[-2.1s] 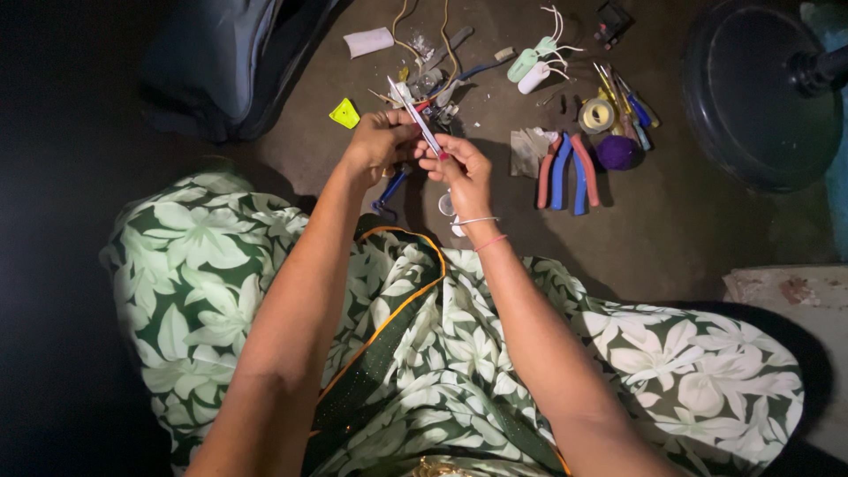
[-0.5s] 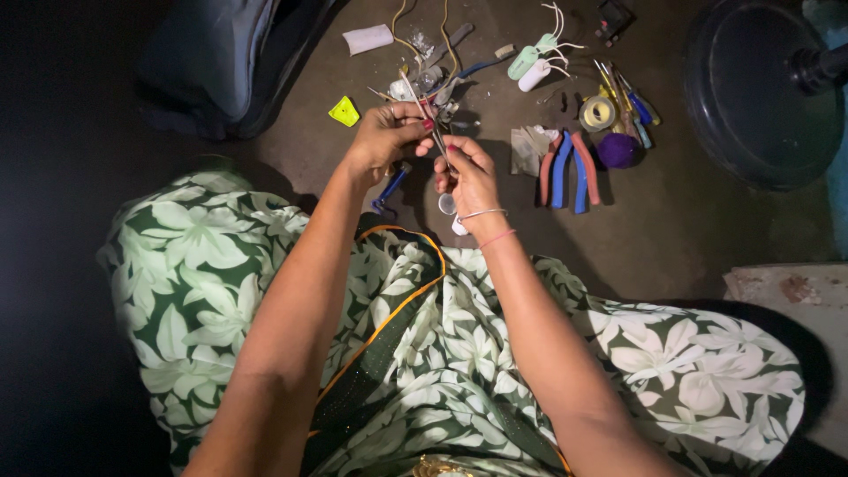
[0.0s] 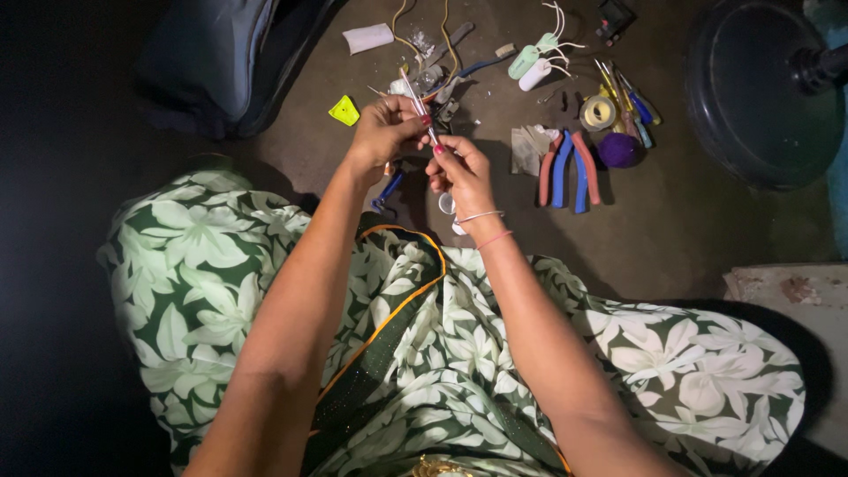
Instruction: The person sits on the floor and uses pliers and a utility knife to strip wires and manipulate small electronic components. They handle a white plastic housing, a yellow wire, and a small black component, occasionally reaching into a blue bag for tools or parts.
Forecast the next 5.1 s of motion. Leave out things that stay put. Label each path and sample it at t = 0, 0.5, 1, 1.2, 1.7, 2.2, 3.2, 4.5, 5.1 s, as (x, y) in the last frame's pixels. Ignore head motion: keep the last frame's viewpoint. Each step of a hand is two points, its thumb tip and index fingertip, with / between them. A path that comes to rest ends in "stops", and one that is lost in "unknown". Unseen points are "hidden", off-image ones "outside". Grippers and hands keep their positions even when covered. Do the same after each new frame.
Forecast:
metal tweezers: (423, 113) (422, 112) (428, 116) (429, 116) (434, 119) (439, 117) (609, 72) (604, 66) (618, 85)
left hand: (426, 120)/(422, 116) (427, 125)/(421, 116) (430, 133)/(428, 124) (429, 134)/(427, 123) (425, 136)/(431, 119) (423, 138)/(429, 116) (472, 159)/(479, 121) (458, 154)/(468, 124) (404, 153)/(386, 124)
right hand: (438, 150)/(432, 144) (438, 152)/(433, 149) (431, 157)/(432, 152) (431, 158)/(432, 154) (436, 158)/(435, 155) (438, 154)/(437, 151) (590, 106)/(592, 108) (600, 91)/(601, 83) (491, 116)/(489, 102)

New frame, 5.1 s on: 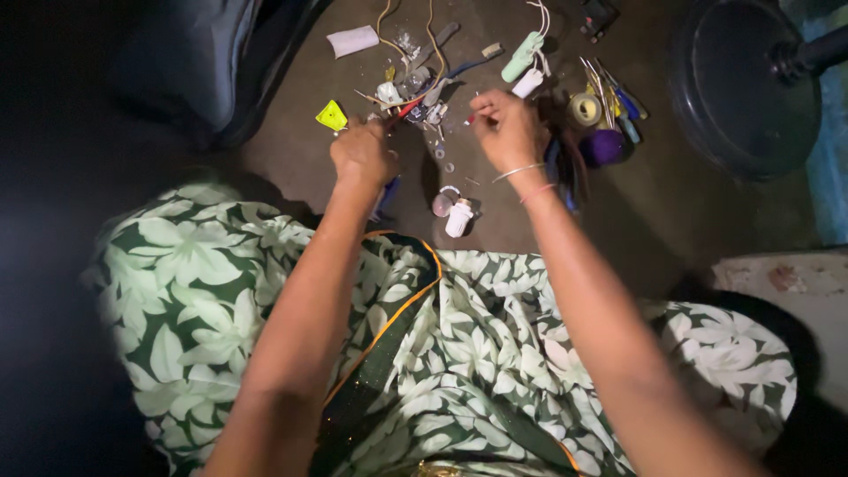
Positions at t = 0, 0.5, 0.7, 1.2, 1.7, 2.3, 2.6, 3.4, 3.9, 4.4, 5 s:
blue tool bag: (209, 66) (209, 66) (209, 66) (209, 66) (209, 66) (209, 66) (209, 66) (209, 66) (209, 66) (209, 66) outside
teddy bear keychain: (384, 166) (394, 171) (395, 171) (397, 170) (397, 170) (397, 170) (400, 175) (395, 178) (399, 181) (401, 177) (401, 170)
small blue cylindrical tool: (384, 199) (411, 205) stops
left hand: (393, 160)/(373, 131) (390, 163)/(374, 135) (373, 137)/(368, 130) (338, 108)/(337, 97) (368, 150)/(370, 143) (379, 156)/(388, 146) (383, 159)/(390, 146) (384, 161)/(390, 147) (371, 128)/(371, 124) (282, 69)/(265, 45) (255, 84)/(210, 27)
right hand: (480, 120)/(477, 106) (445, 164)/(442, 147) (421, 191)/(416, 159) (431, 184)/(429, 165) (431, 178)/(422, 151) (427, 178)/(417, 150) (414, 174)/(414, 155) (417, 179)/(419, 160) (423, 165)/(421, 160) (428, 162)/(425, 158) (427, 147)/(421, 140)

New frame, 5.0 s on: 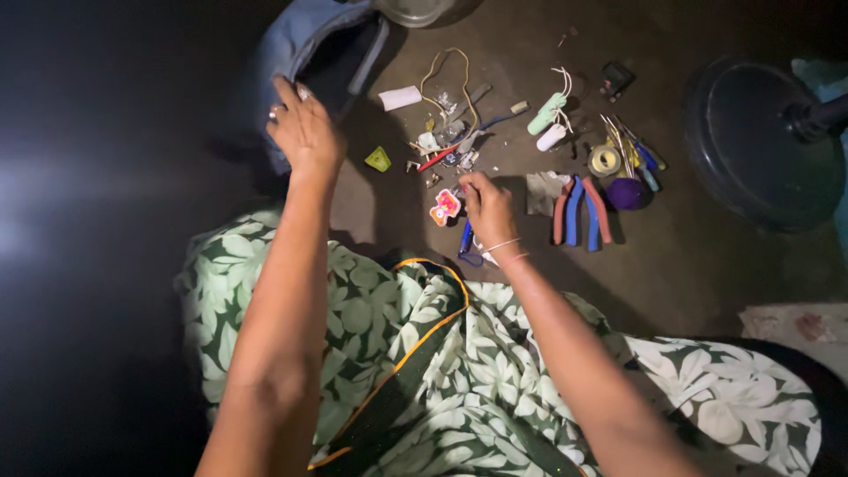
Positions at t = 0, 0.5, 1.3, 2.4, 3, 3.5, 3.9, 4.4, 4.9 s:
blue tool bag: (318, 66) (278, 79) (257, 75) (254, 75) (257, 71) (263, 75) (273, 79) (302, 81) (292, 81)
teddy bear keychain: (445, 205) (449, 190) (432, 172) (411, 203) (411, 203) (411, 203) (411, 203) (418, 199) (422, 199)
left hand: (325, 131)/(295, 87) (314, 117)/(273, 84) (299, 119)/(271, 91) (301, 124)/(268, 78) (307, 118)/(266, 72) (305, 119)/(262, 70) (306, 121)/(263, 72) (309, 117)/(275, 69) (283, 111)/(244, 73)
right hand: (468, 187)/(464, 180) (467, 170)/(464, 161) (457, 157)/(451, 150) (410, 137)/(409, 127) (325, 88)/(321, 76) (350, 114)/(344, 103) (435, 166)/(432, 153) (427, 219)/(417, 189) (428, 227)/(424, 197)

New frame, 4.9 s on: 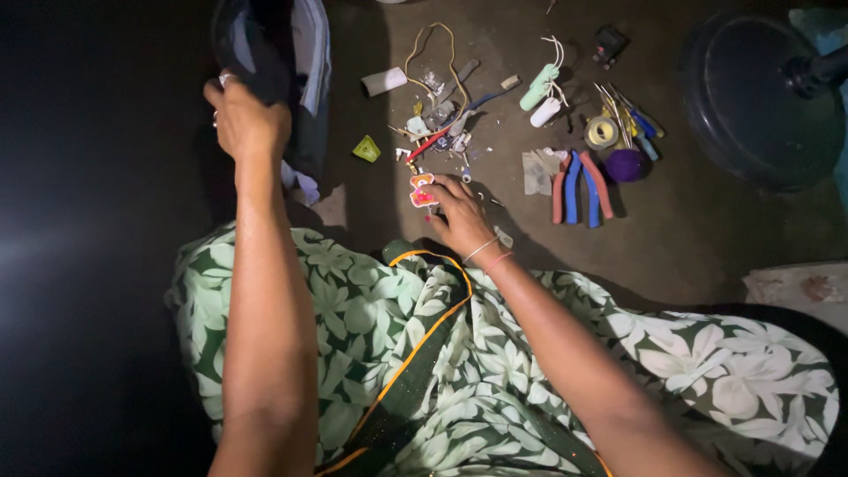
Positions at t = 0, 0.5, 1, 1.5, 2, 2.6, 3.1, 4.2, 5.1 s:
blue tool bag: (276, 82) (261, 82) (313, 85) (266, 80) (261, 81) (248, 79) (237, 60) (308, 78) (310, 64)
teddy bear keychain: (424, 191) (428, 187) (434, 187) (434, 186) (433, 186) (431, 188) (433, 186) (396, 201) (396, 201)
left hand: (274, 112)/(230, 77) (246, 83)/(186, 68) (308, 107)/(248, 80) (244, 113)/(204, 87) (253, 71)/(194, 44) (233, 85)/(214, 71) (258, 80)/(211, 63) (326, 113)/(328, 102) (300, 105)/(279, 74)
right hand: (432, 219)/(425, 188) (432, 216)/(433, 186) (436, 216)/(435, 187) (436, 214)/(437, 188) (435, 215)/(434, 194) (435, 216)/(433, 194) (433, 216)/(436, 188) (425, 205)/(422, 171) (348, 113)/(333, 89)

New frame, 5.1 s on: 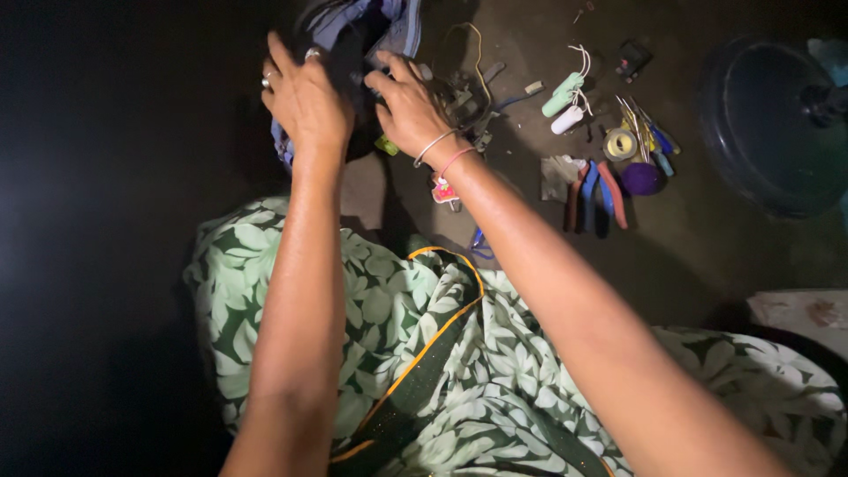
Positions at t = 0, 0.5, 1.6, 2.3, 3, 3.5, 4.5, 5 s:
blue tool bag: (350, 56) (359, 47) (355, 29) (359, 39) (357, 32) (356, 34) (352, 40) (364, 47)
yellow wire: (478, 61) (478, 61) (478, 61) (484, 113) (456, 149) (458, 133) (480, 137) (476, 139)
blue toothbrush: (517, 97) (517, 97) (517, 97) (516, 126) (541, 116) stops
white plastic housing: (415, 80) (415, 80) (415, 80) (417, 169) (426, 173) stops
flat metal knife blade: (489, 76) (489, 76) (489, 76) (491, 124) hidden hidden (475, 159) (475, 159)
left hand: (335, 95)/(319, 63) (363, 109)/(312, 62) (371, 92)/(326, 39) (371, 95)/(334, 37) (351, 85)/(305, 54) (362, 75)/(305, 39) (355, 77)/(319, 30) (361, 82)/(344, 32)
right hand: (382, 107)/(371, 82) (381, 100)/(377, 63) (435, 127)/(425, 86) (438, 207)/(439, 175) (483, 117)/(466, 90) (478, 131)/(473, 122) (507, 130)/(500, 120) (490, 170)/(479, 142)

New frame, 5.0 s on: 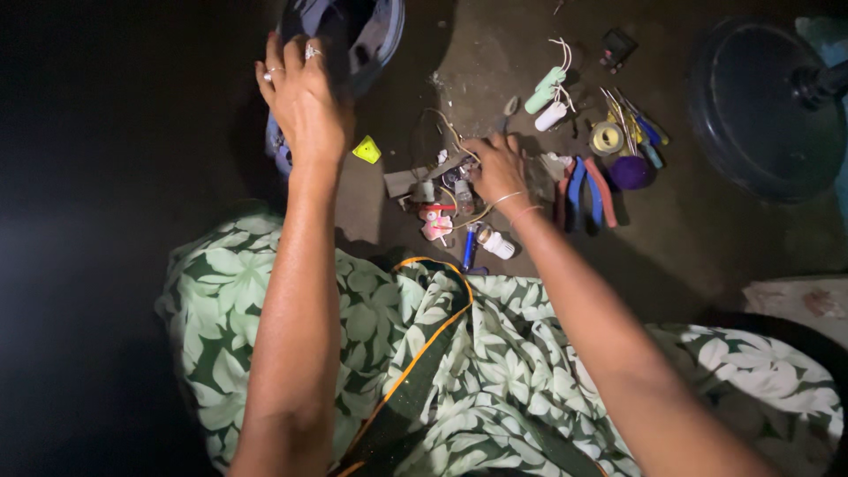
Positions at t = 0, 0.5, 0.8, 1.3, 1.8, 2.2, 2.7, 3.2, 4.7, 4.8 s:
blue tool bag: (337, 56) (320, 48) (312, 47) (310, 53) (302, 60) (307, 74) stops
yellow wire: (460, 143) (458, 156) (465, 155) (499, 135) stops
flat metal knife blade: (445, 167) (445, 167) (453, 169) (464, 171) (474, 174) (481, 175) (495, 141) (485, 139) (478, 142) (474, 142)
left hand: (338, 90)/(317, 40) (318, 109)/(271, 65) (282, 100)/(213, 42) (299, 104)/(222, 44) (341, 125)/(276, 58) (441, 174)/(431, 162) (459, 178)/(462, 166) (460, 174)/(458, 160) (461, 185)/(455, 156) (460, 180)/(450, 161)
right hand: (476, 172)/(464, 145) (476, 180)/(465, 163) (490, 178)/(470, 163) (469, 188)/(488, 194) (473, 204)/(480, 203) (474, 204)/(476, 203) (484, 187)/(478, 177) (478, 192)/(473, 182) (472, 193)/(468, 188) (471, 195)/(468, 189)

